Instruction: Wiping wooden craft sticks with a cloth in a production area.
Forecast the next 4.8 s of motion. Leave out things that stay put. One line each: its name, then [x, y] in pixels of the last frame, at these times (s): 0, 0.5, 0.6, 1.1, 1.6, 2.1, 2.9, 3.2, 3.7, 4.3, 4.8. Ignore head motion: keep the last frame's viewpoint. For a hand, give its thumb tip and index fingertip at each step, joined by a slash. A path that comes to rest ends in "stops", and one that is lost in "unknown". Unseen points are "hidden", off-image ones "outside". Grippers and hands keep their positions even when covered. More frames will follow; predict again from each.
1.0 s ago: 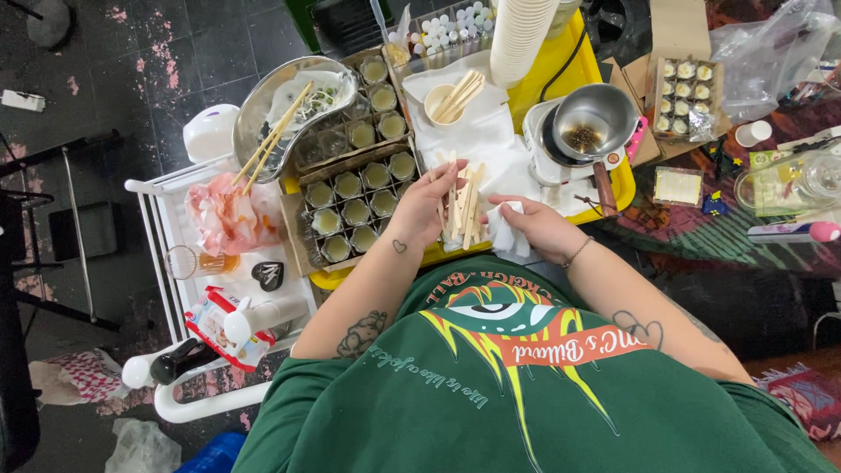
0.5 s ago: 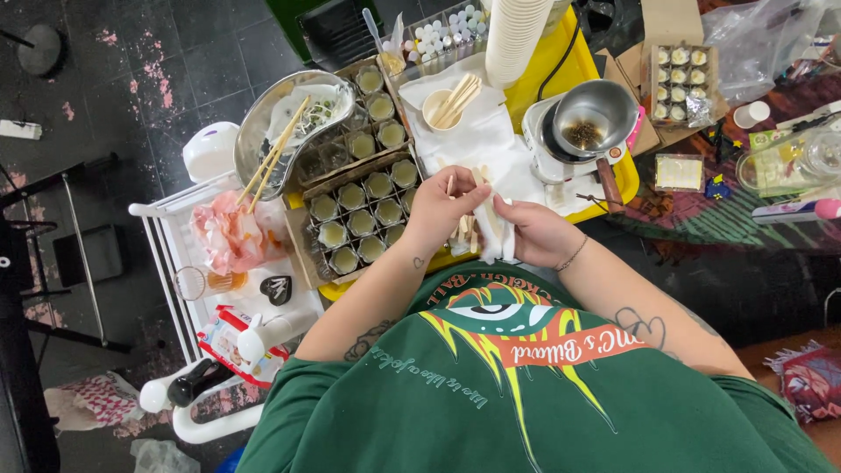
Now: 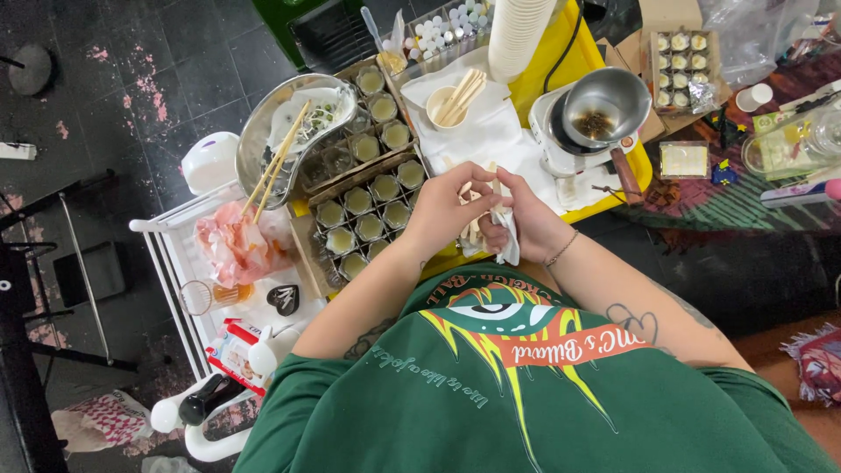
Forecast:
white cloth: [506, 231] [512, 235] [514, 230] [540, 201] [557, 197] [529, 227] [503, 239] [487, 243] [512, 233] [528, 189] [526, 190]
wooden craft stick: [478, 194] [483, 201] [479, 193] [504, 219] [512, 222] [506, 192] [497, 213] [506, 211] [477, 191] [485, 194] [476, 179]
left hand: [495, 202]/[490, 187] [501, 204]/[498, 197] [503, 201]/[504, 191] [513, 232]/[498, 243] [517, 235]/[512, 227] [514, 196]/[511, 165] [480, 201]/[484, 197] [476, 190]/[480, 185] [434, 170]/[436, 175] [470, 210]/[467, 205] [474, 198]/[473, 198]
right hand: [502, 169]/[486, 210] [508, 159]/[493, 209] [500, 168]/[501, 201] [561, 140]/[543, 130] [617, 120]/[544, 136] [554, 148]/[486, 190] [498, 223]/[484, 231] [488, 238]/[475, 222] [496, 252]/[499, 239] [503, 201]/[507, 197] [505, 199]/[492, 192]

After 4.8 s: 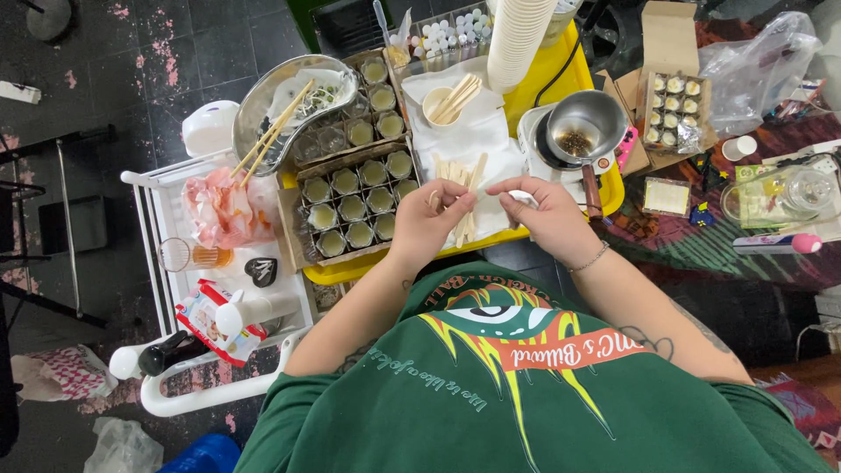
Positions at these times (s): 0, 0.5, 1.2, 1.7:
white cloth: [522, 197] [519, 202] [532, 207] [536, 210]
wooden craft stick: [474, 180] [490, 193] [499, 193] [508, 197]
left hand: [470, 199]/[469, 199] [479, 211]/[476, 211] [489, 210]/[482, 206] [502, 211]/[494, 209]
right hand: [500, 203]/[489, 195] [488, 203]/[497, 202] [507, 205]/[504, 200] [516, 206]/[516, 205]

